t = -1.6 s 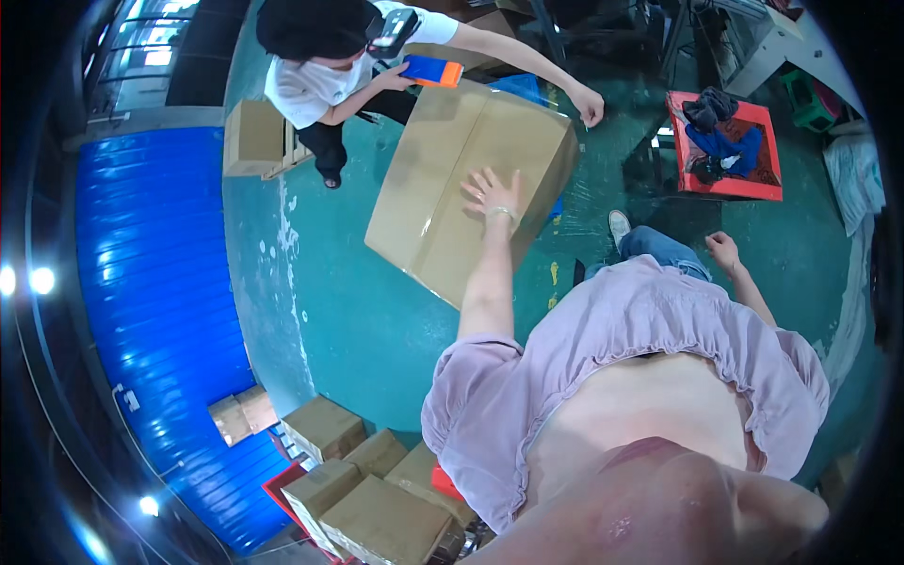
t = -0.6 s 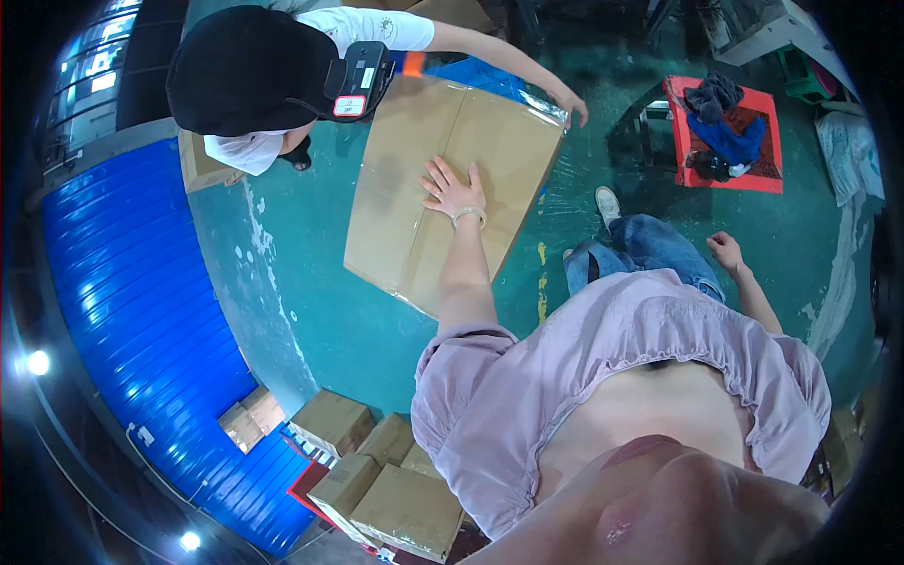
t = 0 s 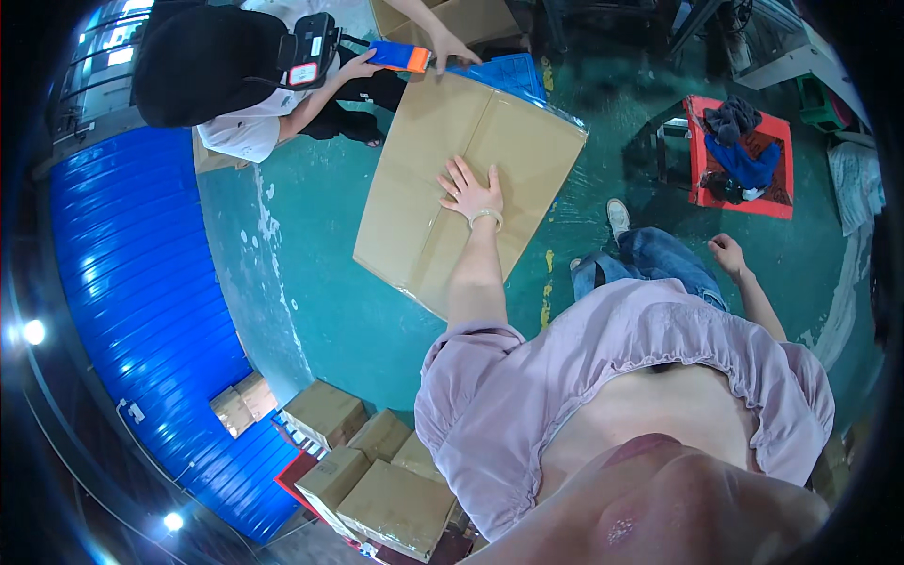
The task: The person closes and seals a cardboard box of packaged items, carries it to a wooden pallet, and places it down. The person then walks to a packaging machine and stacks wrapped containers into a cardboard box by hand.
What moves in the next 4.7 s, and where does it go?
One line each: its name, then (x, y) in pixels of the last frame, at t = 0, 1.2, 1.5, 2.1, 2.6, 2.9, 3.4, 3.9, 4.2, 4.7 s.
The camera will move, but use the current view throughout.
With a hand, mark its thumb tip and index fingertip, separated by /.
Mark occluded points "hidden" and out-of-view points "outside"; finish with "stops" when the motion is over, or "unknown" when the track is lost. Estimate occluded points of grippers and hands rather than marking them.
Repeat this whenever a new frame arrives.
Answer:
large taped cardboard box: (466, 191) (466, 191) (466, 191) (468, 190) (464, 187) (468, 185) (470, 187) (460, 200) (463, 210) (466, 199)
right hand: (710, 245)/(712, 244) (576, 125)/(578, 137) (570, 122)/(566, 132) (524, 94)/(533, 95) (457, 91)/(467, 89) (447, 76)/(456, 74) (440, 86)/(449, 65) (486, 120)/(475, 83) (520, 118)/(511, 89) (514, 255)/(529, 260)

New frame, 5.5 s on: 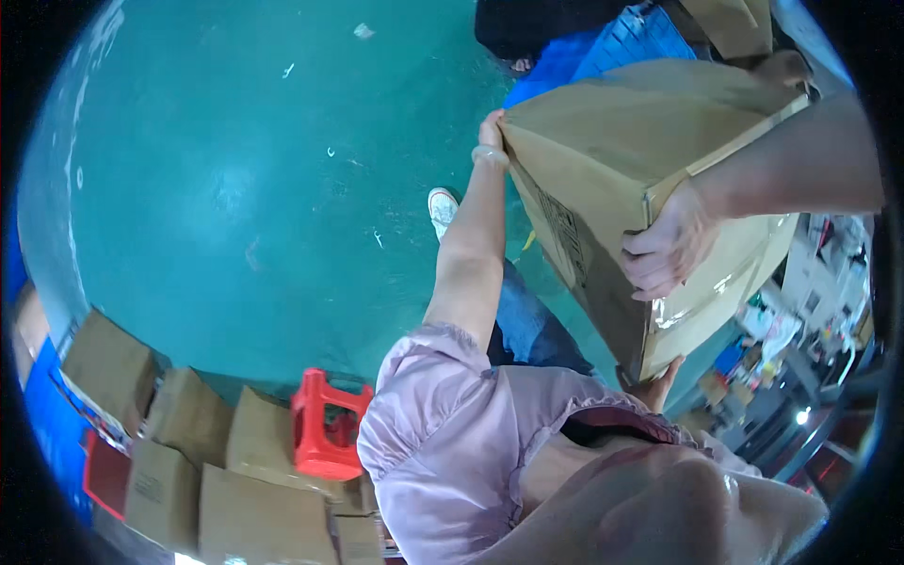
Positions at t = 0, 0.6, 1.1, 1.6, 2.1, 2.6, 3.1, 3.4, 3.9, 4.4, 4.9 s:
large taped cardboard box: (653, 212) (673, 217) (683, 212) (676, 242) (480, 19) hidden hidden hidden hidden hidden hidden
left hand: (498, 107)/(509, 111) (493, 159)/(503, 159) (505, 131)/(505, 131) (486, 99)/(480, 105) outside unknown
right hand: (685, 359)/(656, 344) (674, 367)/(650, 364) (670, 361)/(642, 360) (649, 392)/(622, 382) (505, 334)/(475, 307) (229, 72)/(256, 87) unknown

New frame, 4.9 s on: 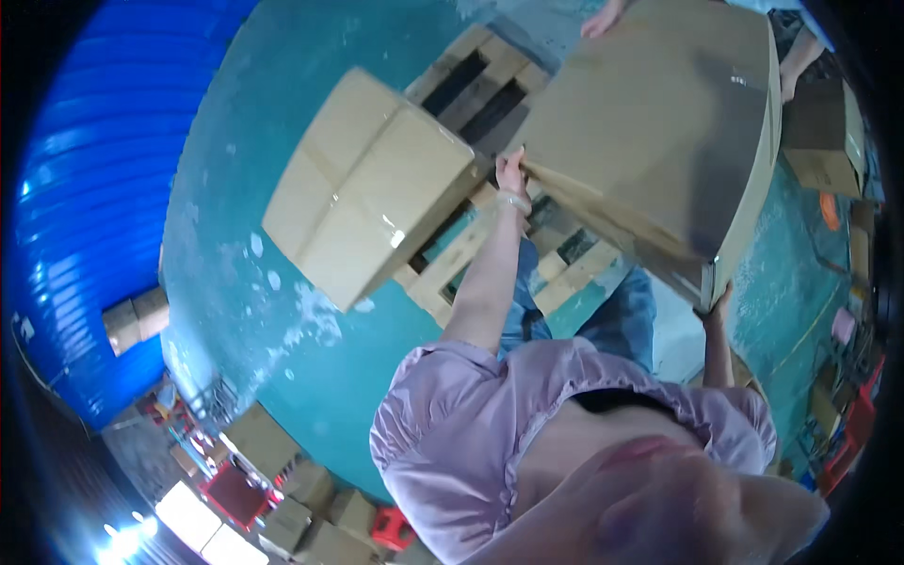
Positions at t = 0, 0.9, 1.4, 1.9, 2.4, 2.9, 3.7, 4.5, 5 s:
large taped cardboard box: (661, 144) (524, 118) (511, 76) (511, 76) (511, 76) (511, 76) (511, 76) hidden hidden
left hand: (518, 150)/(514, 150) (523, 210)/(530, 195) (467, 314)/(471, 301) (591, 427)/(590, 424) (531, 506)/(534, 503) (524, 508)/(529, 503) outside outside outside/(609, 562)
right hand: (730, 281)/(711, 277) (636, 83)/(639, 73) (569, 207)/(569, 190) (550, 347)/(550, 338) (429, 402)/(426, 397) (412, 475)/(409, 473) (482, 550)/(480, 548) outside/(548, 564) outside

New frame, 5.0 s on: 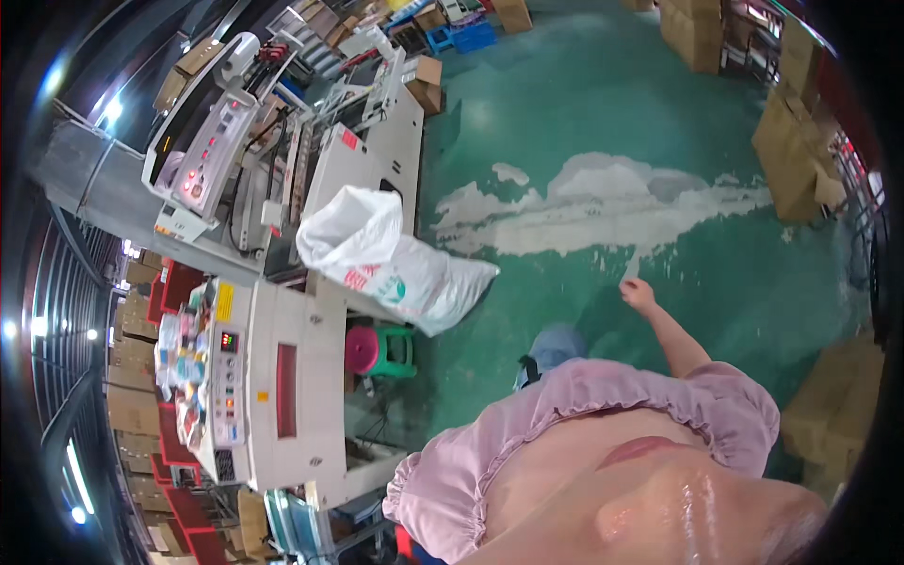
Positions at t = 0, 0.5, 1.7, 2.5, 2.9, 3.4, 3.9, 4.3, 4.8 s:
stack of white containers with red labels: hidden (366, 49) (366, 49) (366, 48) (367, 61) (357, 59) (368, 67) (367, 68) (357, 71)
left hand: (500, 419)/(496, 412) (478, 148)/(478, 150) (417, 59)/(417, 63) (379, 65)/(364, 74) (387, 70)/(380, 78) (385, 73)/(372, 84) (379, 66)/(370, 75) (377, 67)/(369, 77) (369, 70)/(360, 78)
right hand: (612, 290)/(613, 292) (622, 198)/(623, 199) (444, 26)/(441, 26) (361, 42)/(348, 43) (370, 49)/(354, 53) (358, 47)/(343, 49) (326, 84)/(314, 84) (325, 94)/(313, 92) (329, 77)/(327, 80)

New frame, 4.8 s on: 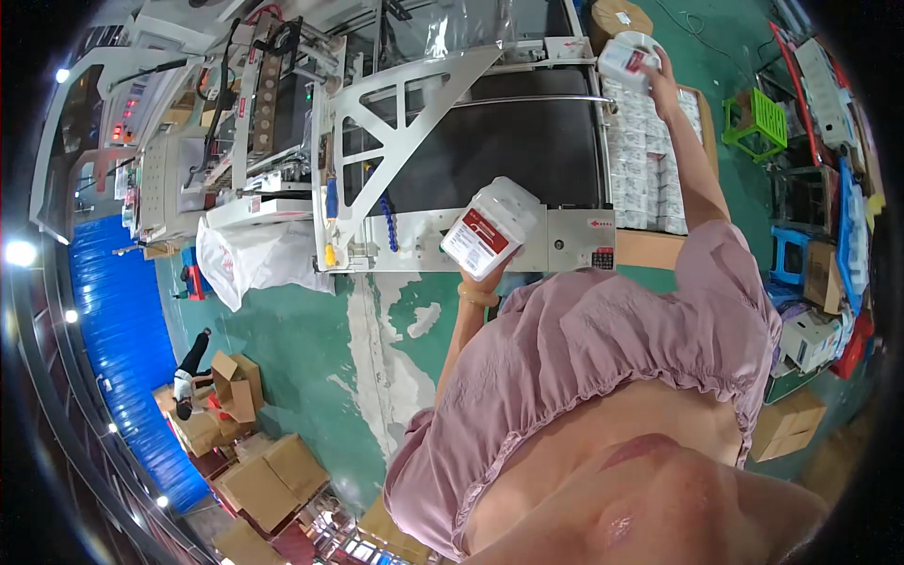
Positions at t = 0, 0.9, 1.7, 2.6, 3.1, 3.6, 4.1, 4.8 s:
stack of white containers with red labels: (489, 229) (485, 237) (483, 212) (456, 244) (490, 215) (432, 216) (423, 236) (452, 210)
white container with red label: (629, 61) (543, 81) (543, 81) (543, 81) hidden hidden hidden hidden
white container with red label: hidden hidden (508, 204) (572, 76) (532, 81) (532, 81) (532, 81) hidden
white container with red label: hidden hidden hidden hidden (504, 249) (588, 138) (601, 82) (516, 126)
left hand: (519, 248)/(497, 217) (512, 251)/(487, 223) (512, 225)/(471, 215) (486, 256)/(441, 251) (506, 235)/(463, 213) (419, 239)/(442, 223) (403, 266)/(438, 238) (432, 237)/(463, 218)
right hand: (641, 61)/(650, 50) (551, 108)/(545, 95) (526, 192)/(518, 161) (584, 79)/(608, 75) (525, 217)/(523, 193) (608, 121)/(620, 114) (608, 72)/(618, 76) (547, 162)/(541, 156)

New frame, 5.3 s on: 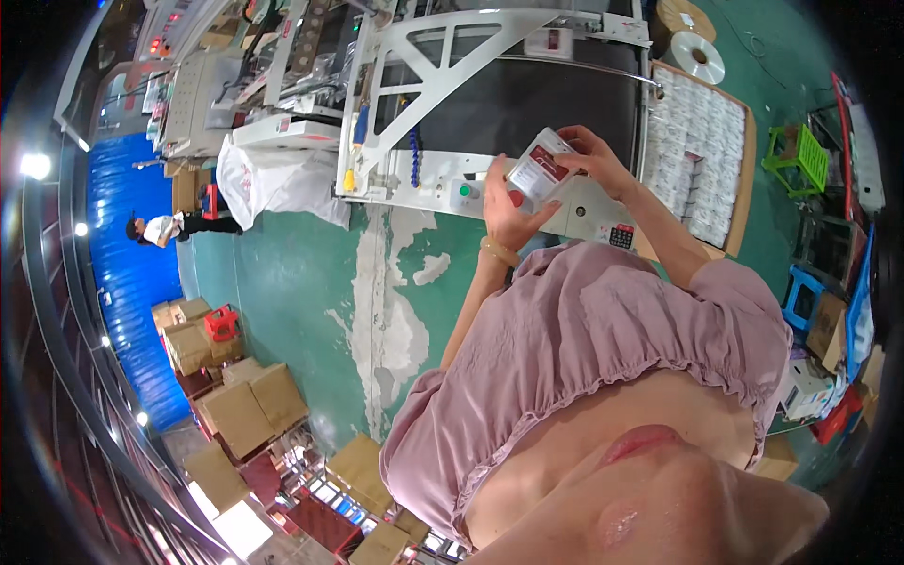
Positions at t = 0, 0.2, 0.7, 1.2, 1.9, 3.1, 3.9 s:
stack of white containers with red labels: (542, 165) (594, 106) (637, 61) (577, 54) (493, 55) hidden hidden
stack of white containers with red labels: hidden hidden hidden hidden (689, 153) (758, 123) (566, 199)
left hand: (551, 204)/(503, 161) (537, 203)/(496, 169) (540, 239)/(515, 214) (597, 271)/(583, 249) (689, 174)/(690, 179) (714, 166)/(692, 125) (561, 217)/(540, 192)
right hand: (559, 159)/(557, 138) (615, 103)/(617, 92) (647, 57)/(657, 66) (669, 92)/(667, 93) (703, 145)/(707, 129) (788, 148)/(789, 111) (644, 58)/(640, 22)

